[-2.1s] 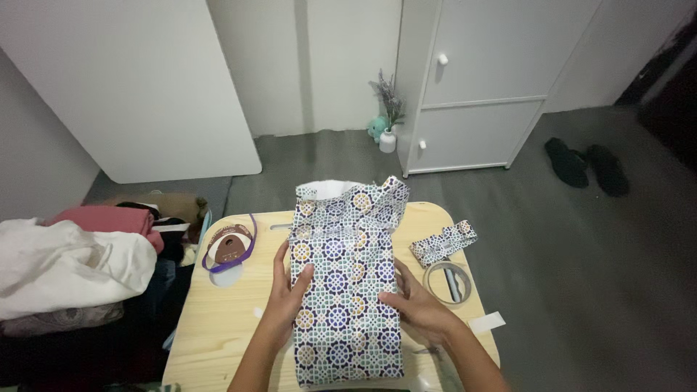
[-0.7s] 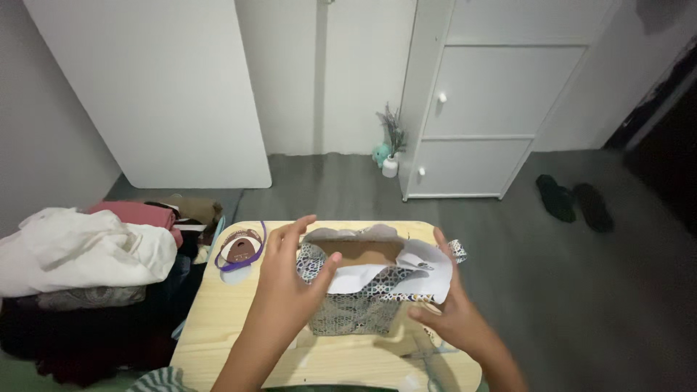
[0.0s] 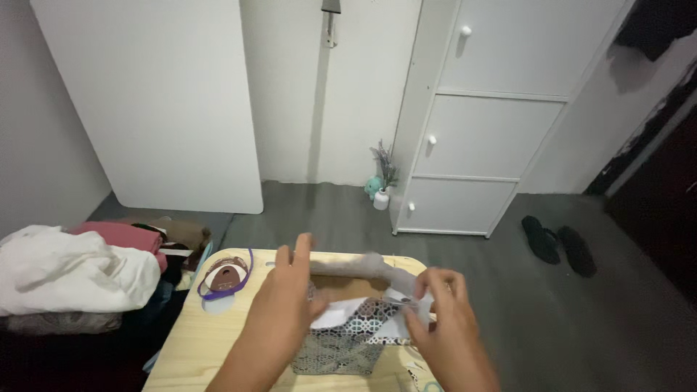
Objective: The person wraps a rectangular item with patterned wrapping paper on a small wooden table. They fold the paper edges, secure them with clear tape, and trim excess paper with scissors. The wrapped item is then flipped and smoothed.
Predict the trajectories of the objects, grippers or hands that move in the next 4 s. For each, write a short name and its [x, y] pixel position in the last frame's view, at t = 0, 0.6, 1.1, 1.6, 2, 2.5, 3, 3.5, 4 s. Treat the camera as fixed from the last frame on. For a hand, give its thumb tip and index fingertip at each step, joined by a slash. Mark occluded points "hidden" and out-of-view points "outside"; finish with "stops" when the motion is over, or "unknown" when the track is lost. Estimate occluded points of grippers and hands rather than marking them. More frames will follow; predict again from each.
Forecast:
box wrapped in patterned paper: [348, 316] [338, 311] [343, 302] [362, 316] [358, 314] [358, 311] [351, 307] [303, 278] [316, 322]
left hand: [326, 301]/[310, 237] [261, 252]/[268, 233] [419, 351]/[390, 280] [363, 360]/[366, 294] [345, 297]/[350, 292] [344, 340]/[316, 252] [317, 350]/[319, 305] [309, 296]/[285, 288] [326, 365]/[319, 340]
right hand: [394, 314]/[407, 293] [404, 292]/[407, 289] [400, 283]/[409, 281] [412, 325]/[411, 297] [381, 346]/[387, 331] [388, 344]/[385, 298] [396, 364]/[401, 310] [357, 333]/[378, 290] [377, 332]/[390, 294]

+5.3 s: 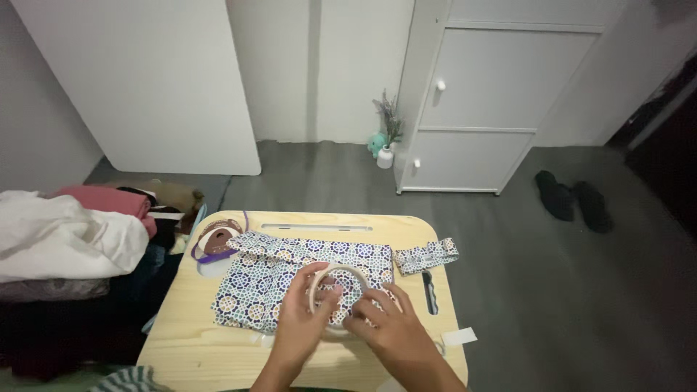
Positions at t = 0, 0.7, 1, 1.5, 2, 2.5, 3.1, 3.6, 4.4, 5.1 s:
box wrapped in patterned paper: [303, 281] [308, 282] [307, 279] [307, 283] [314, 280] [318, 275] [329, 280] [328, 277] [326, 279] [326, 282]
roll of tape: [339, 297] [330, 336] [306, 342] [304, 343] [294, 338] [299, 332] [272, 291] [266, 283] [270, 308] [293, 305]
left hand: [334, 289]/[326, 265] [324, 336]/[361, 287] [304, 323]/[355, 297] [304, 317]/[352, 285] [294, 322]/[327, 287] [308, 322]/[334, 266] [269, 284]/[287, 254] [270, 274]/[278, 261] [267, 298]/[281, 279] [302, 294]/[338, 246]
right hand: [365, 334]/[348, 321] [370, 287]/[369, 258] [366, 287]/[360, 258] [356, 319]/[359, 284] [345, 319]/[363, 276] [360, 326]/[359, 263] [332, 332]/[316, 284] [306, 322]/[297, 272] [320, 343]/[308, 287] [366, 263]/[364, 240]

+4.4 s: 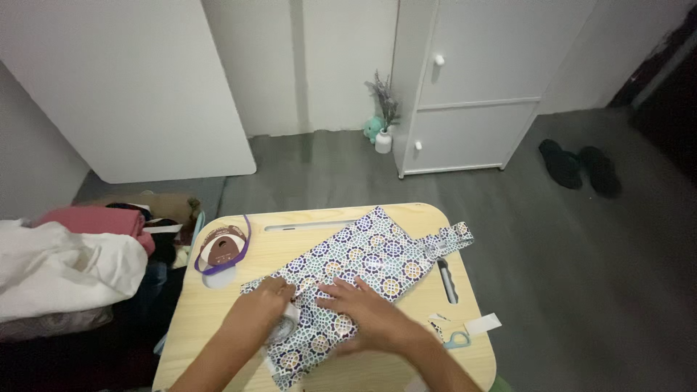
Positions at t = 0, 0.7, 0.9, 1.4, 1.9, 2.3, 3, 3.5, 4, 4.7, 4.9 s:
roll of tape: [281, 323] [305, 318] [293, 323] [303, 329] [303, 332] [300, 333] [305, 336] [297, 345] [275, 360] [272, 368] [269, 370]
left hand: [276, 312]/[290, 290] [314, 304]/[346, 247] [301, 305]/[342, 254] [297, 309]/[341, 266] [297, 309]/[343, 264] [295, 315]/[340, 271] [304, 327]/[321, 295] [317, 322]/[312, 318] [312, 339]/[313, 335] [313, 359]/[319, 338] [313, 364]/[319, 338]
right hand: [339, 357]/[320, 297] [378, 263]/[374, 238] [381, 262]/[385, 233] [340, 259]/[331, 236] [369, 224]/[362, 208] [377, 228]/[372, 207] [358, 322]/[331, 296] [355, 326]/[324, 302] stops

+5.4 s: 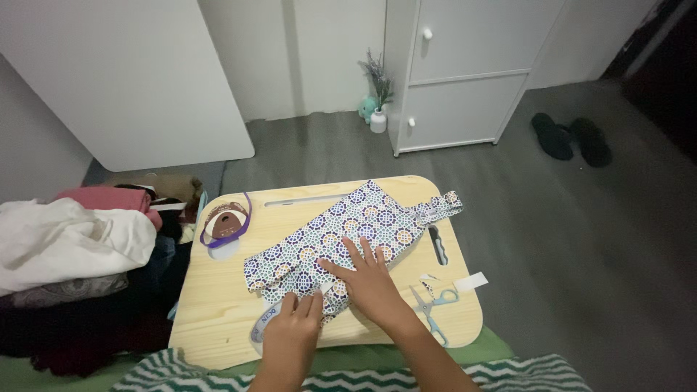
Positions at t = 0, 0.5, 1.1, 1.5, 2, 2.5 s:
roll of tape: [272, 323] [287, 328] [327, 355] [323, 351] [326, 323] [331, 318]
light blue scissors: [428, 307] [428, 307] [419, 309] [429, 311] [371, 289] [372, 280]
left hand: [315, 320]/[317, 295] [303, 306]/[300, 291] [316, 311]/[313, 296] [316, 299]/[320, 290] [334, 278]/[337, 278] [331, 271]/[337, 277]
right hand: [347, 282]/[320, 264] [364, 265]/[352, 238] [427, 335]/[439, 303] [445, 318]/[449, 315] [392, 306]/[380, 298] [385, 296]/[382, 292]

